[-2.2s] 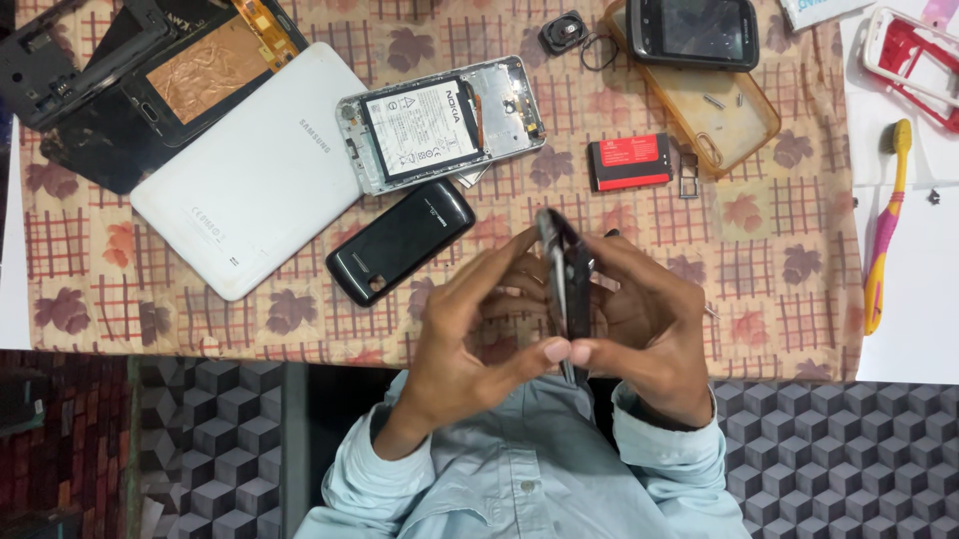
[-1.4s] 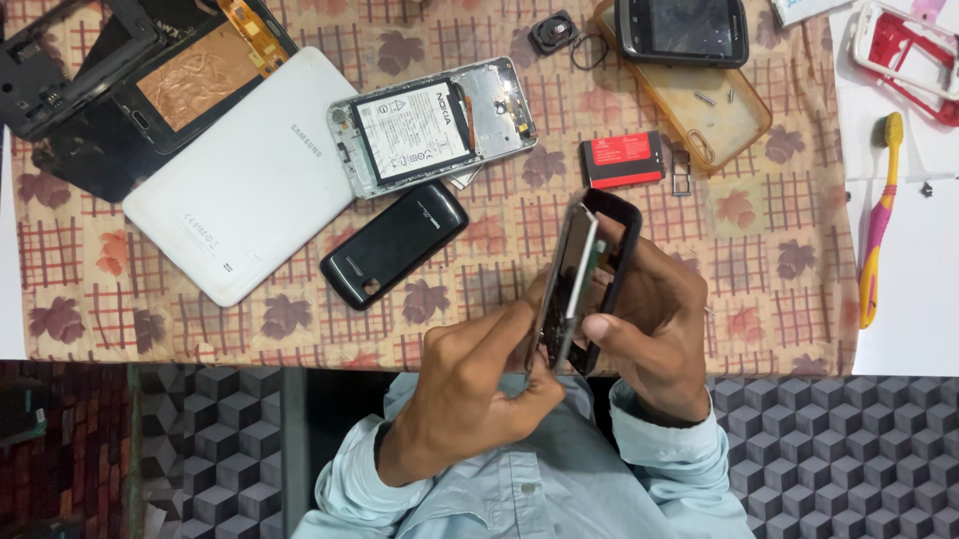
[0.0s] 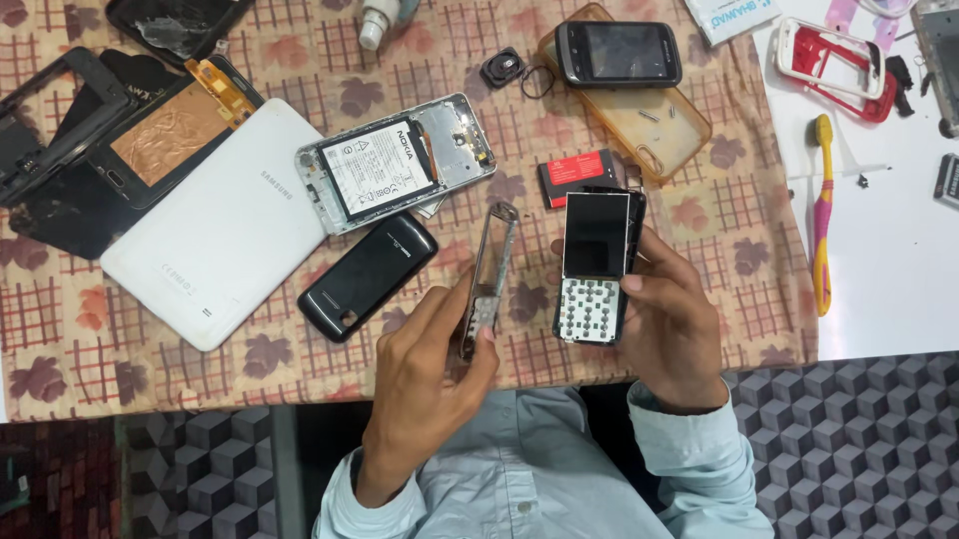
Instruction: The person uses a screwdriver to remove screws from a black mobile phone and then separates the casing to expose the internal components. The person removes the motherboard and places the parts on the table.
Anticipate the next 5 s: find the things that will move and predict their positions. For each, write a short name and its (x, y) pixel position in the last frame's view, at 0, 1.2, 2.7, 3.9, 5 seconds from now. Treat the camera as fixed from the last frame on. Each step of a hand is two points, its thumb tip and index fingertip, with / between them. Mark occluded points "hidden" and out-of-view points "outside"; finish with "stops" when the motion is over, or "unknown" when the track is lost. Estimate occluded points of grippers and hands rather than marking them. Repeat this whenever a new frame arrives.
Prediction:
black phone housing frame: (617, 262) (577, 321) (555, 298) (561, 301) (650, 245)
silver phone front frame with keypad: (489, 280) (502, 259) (502, 259) (502, 259) (499, 270)
green motherboard with screen: (593, 268) (556, 330) (557, 320) (558, 323) (638, 260)
left hand: (484, 332)/(473, 262) (563, 353)/(518, 257) (544, 410)/(576, 375) (559, 333)/(551, 265) (532, 364)/(500, 274)
right hand: (633, 286)/(593, 219) (595, 338)/(564, 266) (583, 335)/(561, 260) (574, 337)/(566, 256) (653, 263)/(664, 198)

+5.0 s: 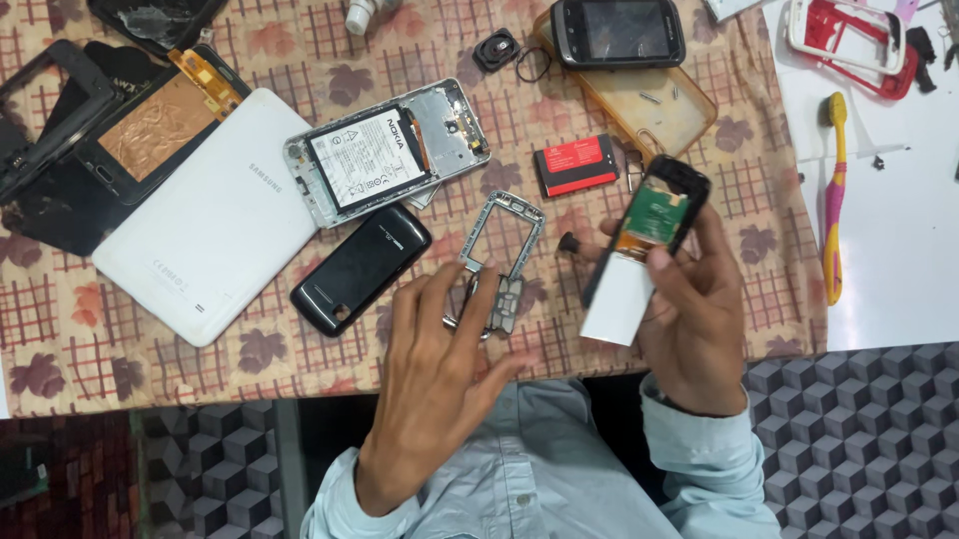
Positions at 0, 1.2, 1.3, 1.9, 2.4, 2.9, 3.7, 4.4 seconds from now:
black phone housing frame: (649, 235) (684, 253) (651, 262) (579, 265) (538, 285) (550, 298) (552, 298) (562, 298)
silver phone front frame with keypad: (493, 265) (480, 216) stops
green motherboard with screen: (637, 252) (670, 271) (638, 277) (559, 281) (525, 294) (541, 303) (544, 301) (534, 301)
black and orange screwdriver: (587, 252) (587, 252) (587, 252) (587, 252) (637, 272) (723, 218) (704, 251) (704, 251)
left hand: (529, 361)/(493, 270) (542, 325)/(513, 272) (583, 374)/(554, 288) (548, 356)/(523, 256) (505, 360)/(488, 269) (521, 362)/(517, 275) (525, 364)/(520, 279) (515, 357)/(514, 270)
right hand: (652, 254)/(664, 186) (684, 273)/(704, 209) (651, 281)/(671, 216) (565, 301)/(585, 227) (608, 292)/(622, 252) (709, 236)/(715, 212) (595, 307)/(606, 274) (586, 316)/(594, 273)

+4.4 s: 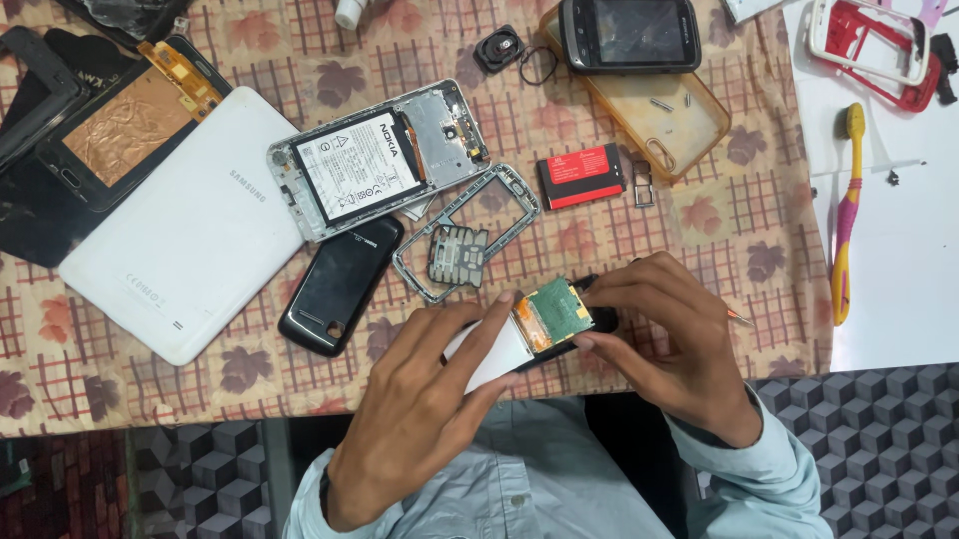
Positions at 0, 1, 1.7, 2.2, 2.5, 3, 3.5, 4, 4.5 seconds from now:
black phone housing frame: (554, 320) (544, 331) (541, 332) (561, 326) (583, 308) (552, 391) (539, 378) (527, 365) (547, 340)
green motherboard with screen: (524, 329) (456, 282) (432, 305) (436, 295) (419, 277) (411, 281) stops
left hand: (503, 384)/(503, 293) (420, 296)/(433, 257) (393, 268)/(396, 223) (465, 347)/(442, 253) (428, 326)/(429, 257) (492, 407)/(500, 367) outside/(495, 514) (476, 404)/(443, 305) (506, 395)/(480, 319)
right hand: (579, 340)/(589, 296) (577, 362)/(581, 305) (579, 363)/(564, 285) (593, 356)/(589, 275) (605, 350)/(626, 265) (601, 397)/(603, 365) outside/(654, 538) (613, 376)/(601, 325) (621, 346)/(609, 298)

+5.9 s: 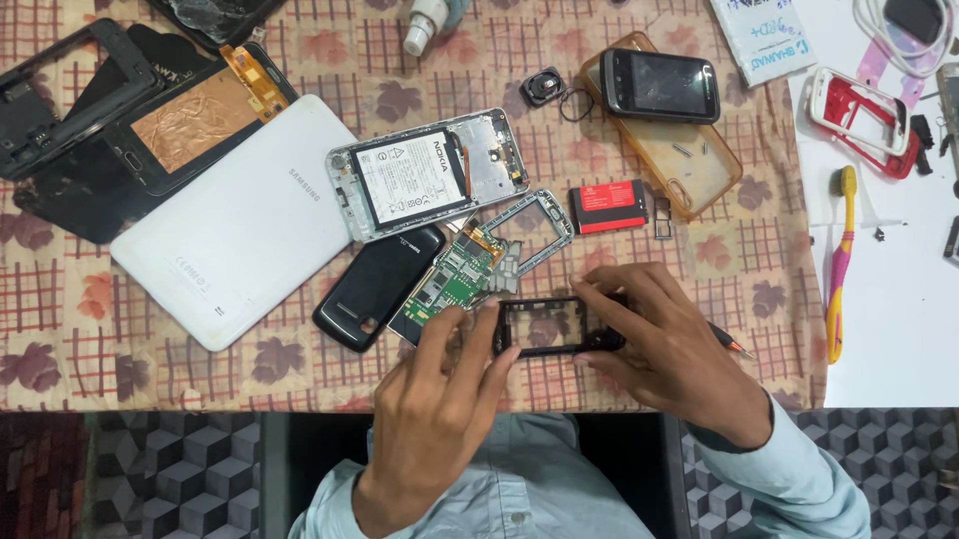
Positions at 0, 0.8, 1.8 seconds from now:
small black speaker module: (542, 87) (542, 87) (617, 207)
left hand: (515, 355)/(490, 305) (479, 361)/(467, 342) (509, 369)/(492, 347)
right hand: (586, 364)/(576, 286) (605, 187)/(594, 144) (627, 233)/(650, 203)

